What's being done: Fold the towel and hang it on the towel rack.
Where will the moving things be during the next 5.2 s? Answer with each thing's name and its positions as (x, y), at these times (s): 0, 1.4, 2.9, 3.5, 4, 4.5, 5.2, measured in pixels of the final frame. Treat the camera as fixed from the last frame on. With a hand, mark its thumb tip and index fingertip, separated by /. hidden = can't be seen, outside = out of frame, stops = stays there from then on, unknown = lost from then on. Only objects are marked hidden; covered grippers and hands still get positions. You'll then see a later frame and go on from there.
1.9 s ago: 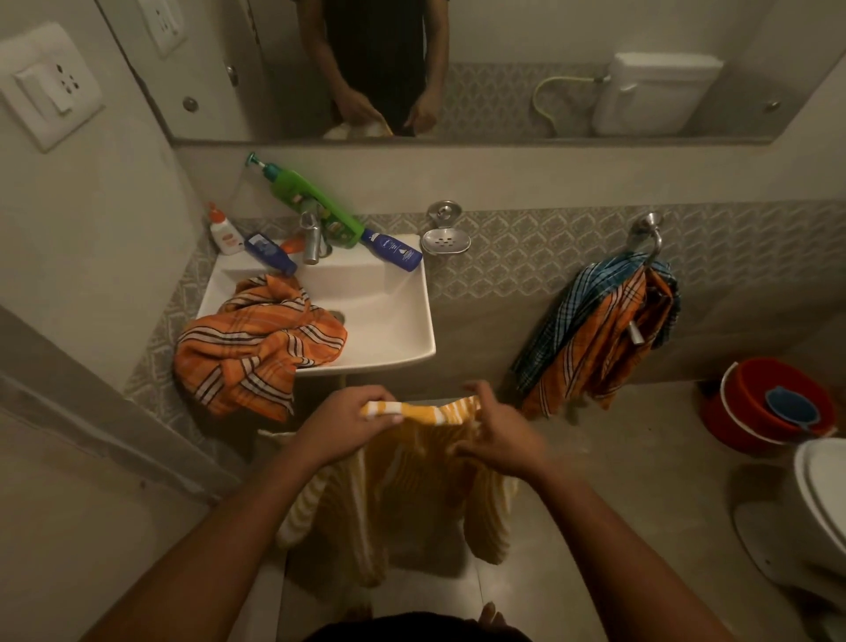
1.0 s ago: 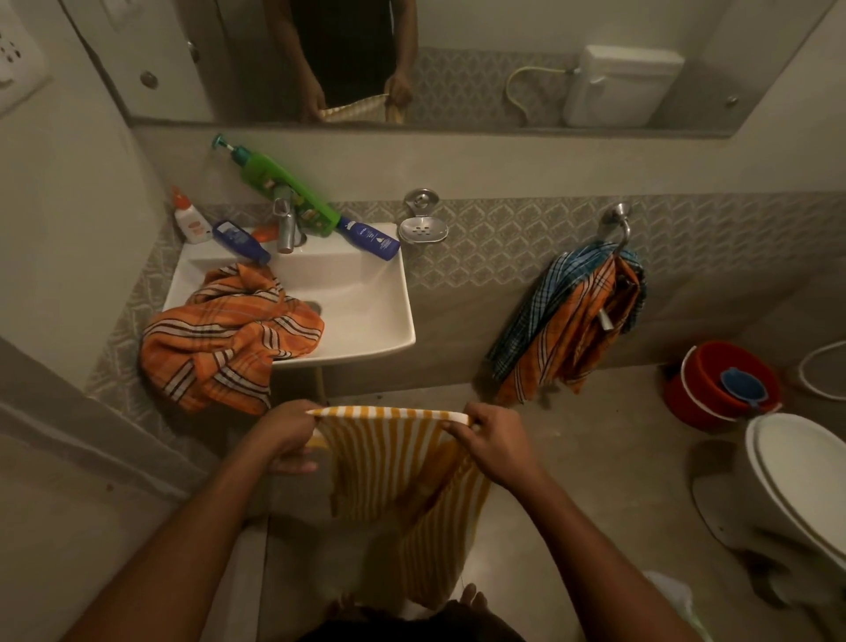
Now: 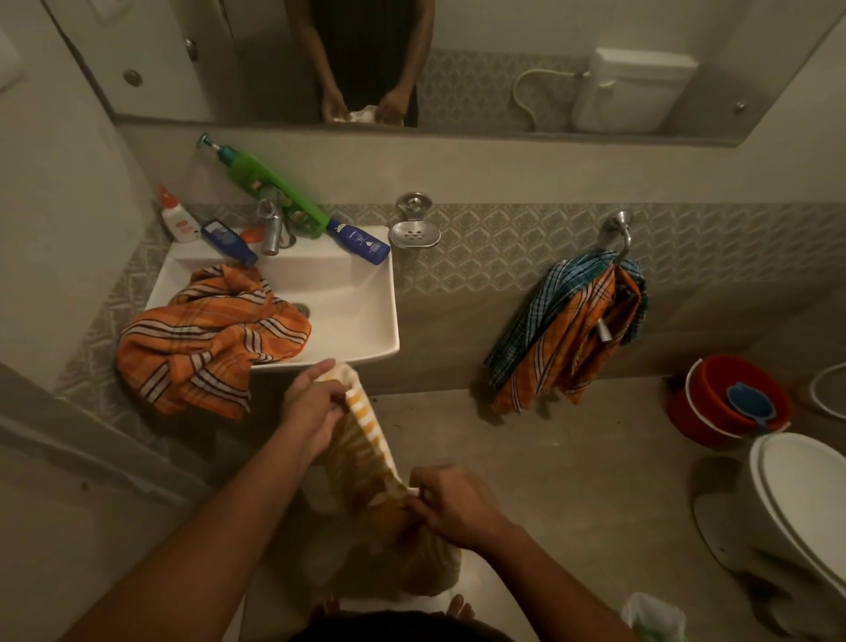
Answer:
yellow and white striped towel: (381, 487) (415, 476) (396, 482) (393, 430) (410, 435) (413, 428) (438, 443)
left hand: (347, 389)/(337, 362) (424, 354)/(414, 359) (389, 386)/(385, 383) (278, 398)/(282, 397) (260, 391)/(268, 392) (245, 395)/(244, 398) (195, 413)/(191, 416)
right hand: (406, 497)/(409, 490) (439, 411)/(443, 409) (385, 374)/(420, 367) (561, 331)/(582, 334) (576, 359)/(588, 361) (606, 356)/(623, 357) (607, 374)/(621, 379)

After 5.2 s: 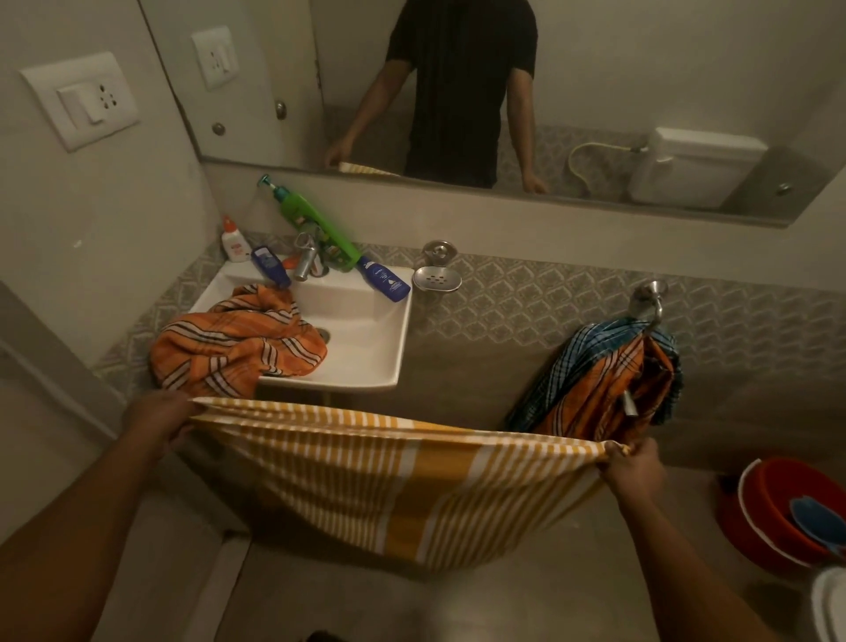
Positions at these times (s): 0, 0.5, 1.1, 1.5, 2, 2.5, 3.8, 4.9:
yellow and white striped towel: (412, 483) (394, 491) (395, 492) (383, 462) (367, 437) (345, 441) (383, 350) (386, 328)
left hand: (197, 408)/(194, 410) (183, 410)/(189, 406) (146, 393)/(152, 397) (170, 375)/(184, 357) (150, 306)/(162, 317) (329, 16)/(348, 24) (430, 183)/(439, 165) (372, 173)/(375, 162)
right hand: (609, 446)/(625, 454) (588, 453)/(601, 462) (577, 436)/(582, 442) (603, 442)/(607, 448) (597, 441)/(603, 439) (441, 274)/(451, 257) (438, 199)/(438, 185) (420, 348)/(455, 325)

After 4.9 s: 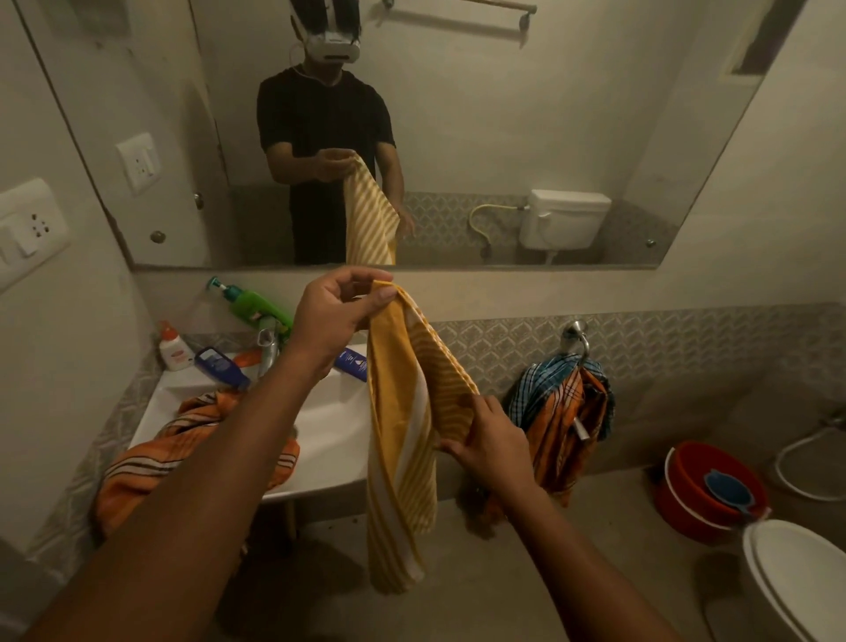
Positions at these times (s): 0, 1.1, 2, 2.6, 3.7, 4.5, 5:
yellow and white striped towel: (410, 424) (432, 477) (448, 442) (434, 508) (467, 506) (494, 448) (498, 437)
left hand: (388, 288)/(386, 276) (370, 400)/(359, 414) (346, 372)/(334, 358) (343, 414)/(340, 408) (355, 415)/(370, 410) (401, 365)/(407, 339) (401, 371)/(419, 362)
right hand: (436, 434)/(459, 403) (521, 445)/(508, 434) (561, 382)/(543, 366) (519, 441)/(516, 440) (561, 425)/(553, 426) (589, 397)/(591, 379) (611, 390)/(604, 381)

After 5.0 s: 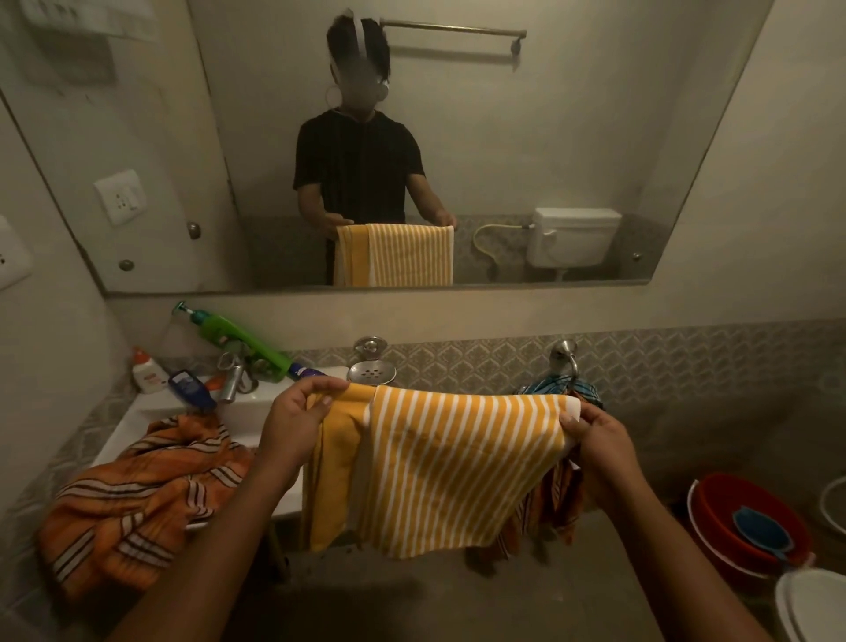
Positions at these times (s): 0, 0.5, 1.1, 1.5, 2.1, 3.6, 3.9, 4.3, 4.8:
yellow and white striped towel: (430, 466) (453, 502) (449, 472) (468, 488) (442, 455) (373, 358) (425, 388) (611, 431) outside
left hand: (327, 394)/(344, 385) (353, 417)/(352, 411) (350, 419)/(345, 386) (356, 438)/(357, 421) (334, 407)/(333, 370) unknown
right hand: (562, 415)/(556, 405) (560, 437)/(578, 405) (563, 417)/(567, 389) (559, 399)/(558, 373) (548, 406)/(550, 382) (401, 269)/(414, 264) (485, 286)/(491, 307) (722, 319)/(722, 348) outside

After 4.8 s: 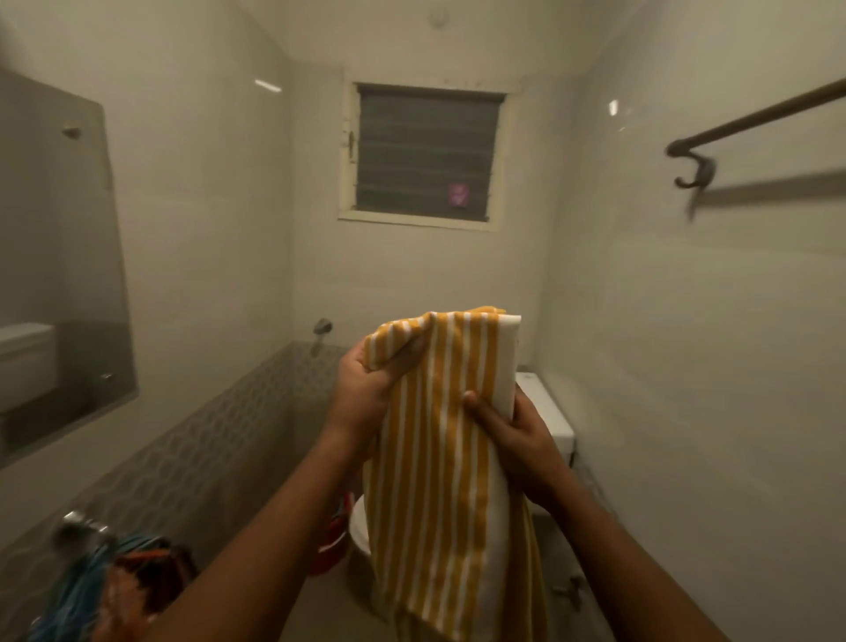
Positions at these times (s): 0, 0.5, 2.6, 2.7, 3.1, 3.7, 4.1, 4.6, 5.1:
yellow and white striped towel: (447, 470) (698, 324) hidden outside outside outside hidden hidden hidden
left hand: (430, 347)/(415, 341) (705, 253)/(642, 213) unknown
right hand: (465, 396)/(471, 372) (757, 211)/(763, 203) unknown

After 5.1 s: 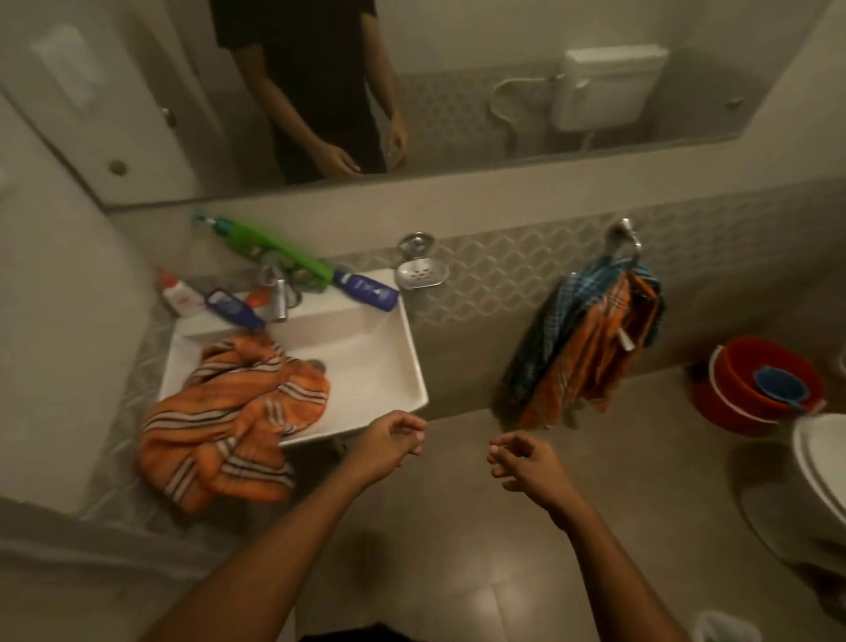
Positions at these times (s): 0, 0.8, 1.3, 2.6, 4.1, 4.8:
orange plaid towel: (231, 421) (280, 410) (334, 458) (430, 475) (415, 446) (461, 407)
left hand: (421, 437)/(425, 431) (240, 419)/(216, 408) (295, 516)/(299, 462) (425, 399)/(406, 386) (425, 366)/(430, 360) (441, 358)/(443, 347)
right hand: (493, 450)/(492, 449) (298, 435)/(296, 436) (289, 426)/(303, 416) (438, 399)/(441, 399) (481, 380)/(465, 320) (509, 299)/(500, 286)

